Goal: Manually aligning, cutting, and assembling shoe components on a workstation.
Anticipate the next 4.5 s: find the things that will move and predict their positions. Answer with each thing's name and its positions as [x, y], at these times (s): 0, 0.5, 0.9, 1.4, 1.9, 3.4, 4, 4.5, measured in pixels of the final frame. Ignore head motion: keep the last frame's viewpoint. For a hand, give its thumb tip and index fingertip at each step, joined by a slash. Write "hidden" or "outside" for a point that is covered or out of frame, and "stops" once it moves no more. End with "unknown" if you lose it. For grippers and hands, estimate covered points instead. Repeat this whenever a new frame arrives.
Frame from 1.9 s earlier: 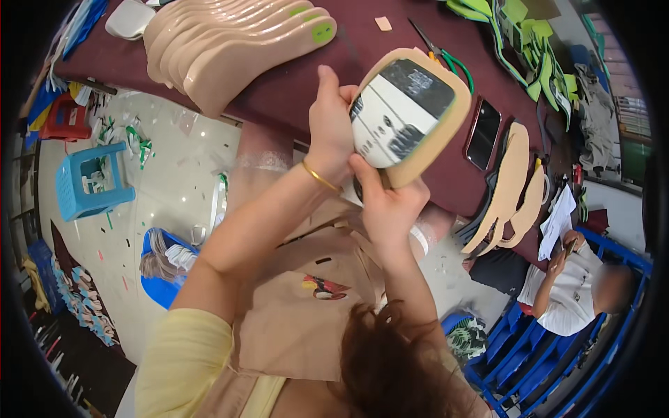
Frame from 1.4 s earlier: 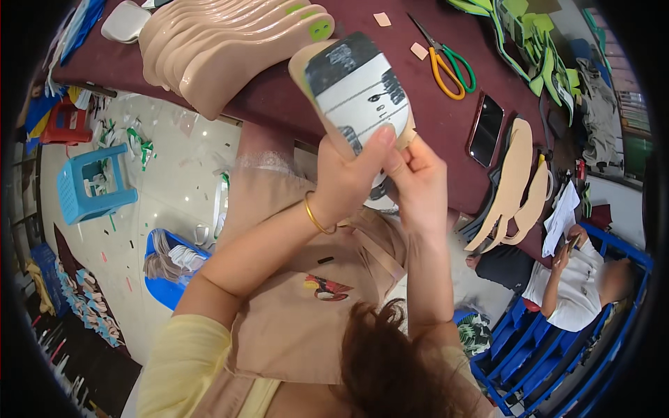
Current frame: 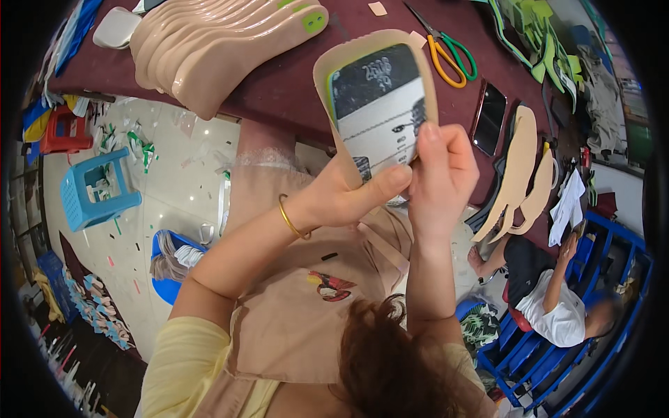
insole wrapped in glossy beige cover: [385, 141] [363, 142] [368, 145] [351, 105] [359, 79] [355, 99] [356, 91] [382, 132]
left hand: [405, 174]/[413, 149] [357, 132]/[397, 119] [377, 153]/[402, 143] [340, 60]/[364, 80] [404, 118]/[422, 109] [390, 136]/[417, 123] [392, 127]/[423, 119] [404, 163]/[394, 137]
right hand: [424, 126]/[412, 151] [405, 132]/[376, 134] [420, 137]/[387, 141] [422, 168]/[418, 135] [458, 140]/[455, 148] [432, 195]/[444, 186] [440, 147]/[443, 155] [486, 172]/[485, 164]

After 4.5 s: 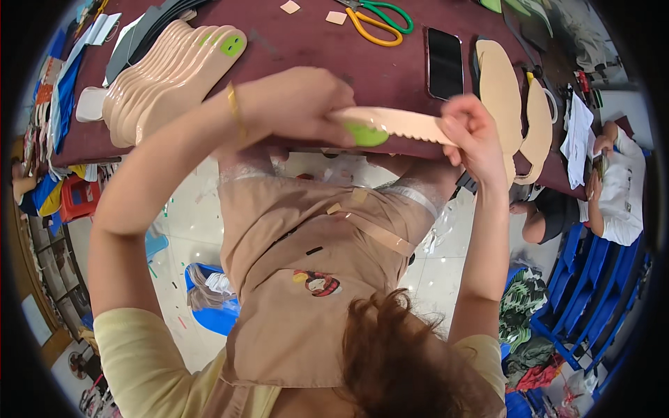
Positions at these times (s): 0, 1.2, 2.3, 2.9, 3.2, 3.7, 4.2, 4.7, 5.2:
insole wrapped in glossy beige cover: [314, 117] [290, 168] [254, 195] [271, 170] [284, 165] [288, 165] [296, 155] [279, 160] [294, 185]
scissors with green and yellow handles: [363, 10] [363, 10] [316, 117] [317, 12] stops
small beige offcut: hidden hidden [311, 83] outside stops
left hand: [345, 140]/[333, 118] [305, 115]/[310, 115] [252, 87]/[264, 98] [245, 78]/[278, 79] [259, 78]/[292, 77] [267, 82]/[304, 83] [297, 112]/[307, 106] [276, 107]/[292, 105] [270, 121]/[337, 147]
right hand: [444, 119]/[443, 112] [315, 117]/[321, 118] [333, 169]/[320, 90] [293, 94]/[289, 85] [300, 108]/[302, 105] [307, 98]/[311, 113] [316, 93]/[321, 111] [299, 120]/[308, 115] [293, 119]/[299, 96]

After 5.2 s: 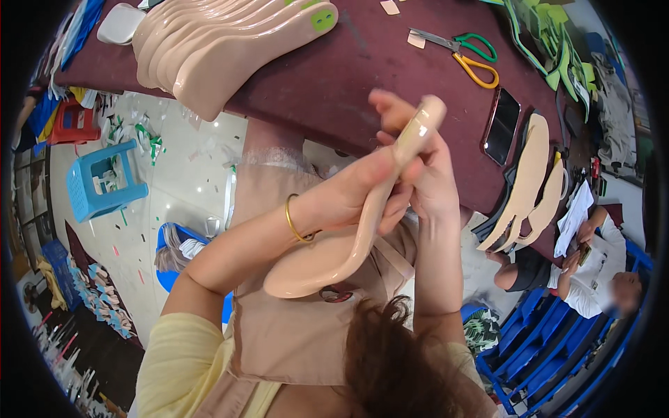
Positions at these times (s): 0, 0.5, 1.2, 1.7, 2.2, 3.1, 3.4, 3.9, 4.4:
insole wrapped in glossy beige cover: [371, 209] [374, 186] [358, 110] [354, 116] [346, 109] [295, 81] [266, 67] [267, 63] [266, 46]
scissors with green and yellow handles: [461, 49] [461, 49] [464, 51] [499, 97] [484, 79] [464, 30] [470, 50] stops
left hand: [379, 140]/[416, 182] [389, 132]/[412, 171] [451, 113]/[427, 91] [424, 114]/[412, 71] [413, 102]/[398, 54] [269, 87]/[245, 54] [236, 87]/[206, 58] [224, 89]/[201, 59] [255, 48]/[253, 22]
right hand: [400, 146]/[397, 116] [421, 121]/[400, 131] [453, 77]/[477, 52] [525, 112]/[491, 103] [502, 95]/[471, 97] [457, 40]/[468, 53] [345, 116]/[359, 86] [289, 107]/[304, 68] [257, 93]/[277, 55]

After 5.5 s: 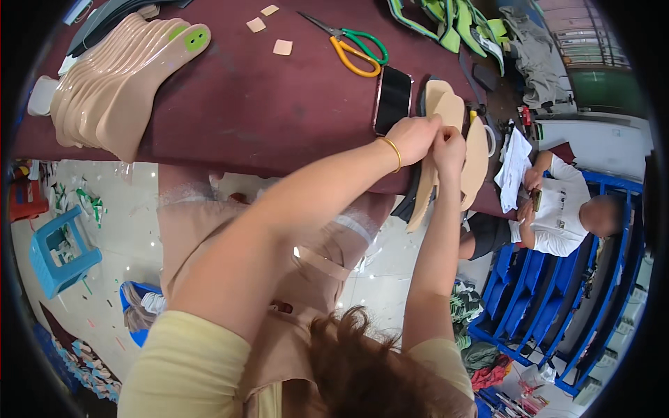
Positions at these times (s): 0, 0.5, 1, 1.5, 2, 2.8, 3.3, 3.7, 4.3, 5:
flat beige cover piece: [447, 117] [543, 303] [458, 255] [236, 103] [242, 100] stops
stack of green insoles: [416, 16] [416, 16] [416, 16] [416, 16] outside outside outside outside outside outside
left hand: [427, 137]/[433, 132] [427, 142]/[429, 131] [378, 188]/[389, 179] [233, 91]/[246, 79] [244, 98]/[255, 87] outside [412, 261]/[459, 251] [332, 209]/[342, 209] [315, 250]/[311, 240] [147, 203]/[153, 146]
right hand: [436, 130]/[439, 134] [549, 321]/[551, 317] [498, 223]/[503, 216] outside outside outside outside outside outside outside

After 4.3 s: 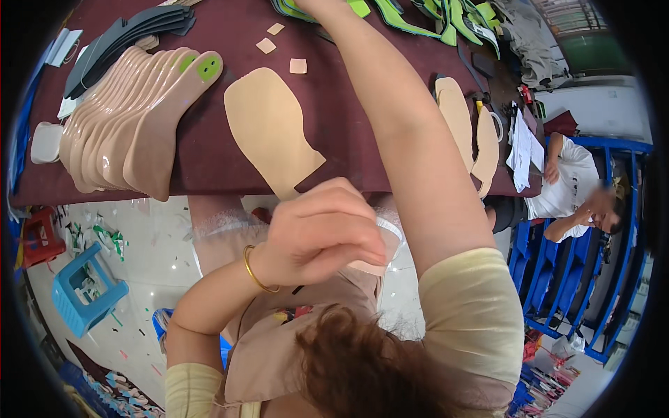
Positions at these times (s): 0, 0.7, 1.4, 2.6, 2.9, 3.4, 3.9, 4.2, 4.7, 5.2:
green insole with printed white underside: hidden hidden hidden [484, 30] [484, 30] [484, 30] [479, 31] outside [375, 143] [362, 184]
green insole with printed white underside: hidden hidden outside [420, 49] [441, 8] hidden hidden hidden hidden hidden
stack of green insoles: [314, 6] outside outside outside outside outside outside stops
left hand: [380, 261]/[379, 253] [194, 238]/[189, 180] outside [336, 46]/[316, 23] [322, 17]/outside outside [267, 176]/[270, 153] [306, 156]/[315, 129] [315, 93]/[392, 104] [299, 121]/[388, 129]
right hand: outside outside outside [419, 67]/[420, 55] [439, 36]/[446, 24] outside [484, 37]/[480, 44] [525, 12]/[526, 10] [423, 79]/[436, 56] [414, 112]/[423, 112]

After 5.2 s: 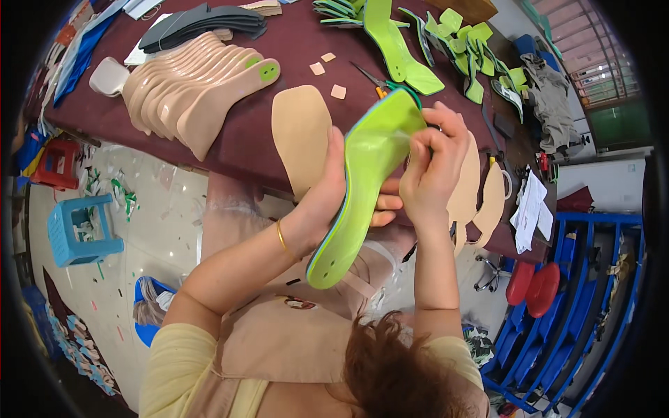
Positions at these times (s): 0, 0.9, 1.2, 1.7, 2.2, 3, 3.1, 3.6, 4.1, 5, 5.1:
flat beige cover piece: [302, 136] [302, 136] [302, 136] [304, 137] [306, 141] [331, 184] [330, 183] [334, 181] [315, 190] [351, 167] [350, 165]
green insole with printed white underside: [364, 180] [305, 118] [306, 136] [402, 206] [386, 201] [361, 193] [360, 193] [352, 194] [331, 206] [364, 190] [363, 187]
clear plastic film: [402, 141] [351, 232] [404, 287] hidden hidden hidden hidden hidden hidden hidden hidden
left hand: [329, 124]/[397, 151] [240, 87]/[324, 82] [257, 107]/[320, 113] [279, 112]/[257, 107] [289, 114]/[279, 105] [317, 149]/[356, 148] [319, 149]/[359, 149] [335, 168]/[354, 153] [326, 155]/[346, 151] [335, 194]/[340, 194] [333, 194]/[339, 190]
right hand: [415, 135]/[421, 134] [376, 252]/[372, 245] [409, 276]/[413, 270] [420, 215]/[408, 199] [405, 206]/[391, 192] [370, 208]/[369, 187] unknown

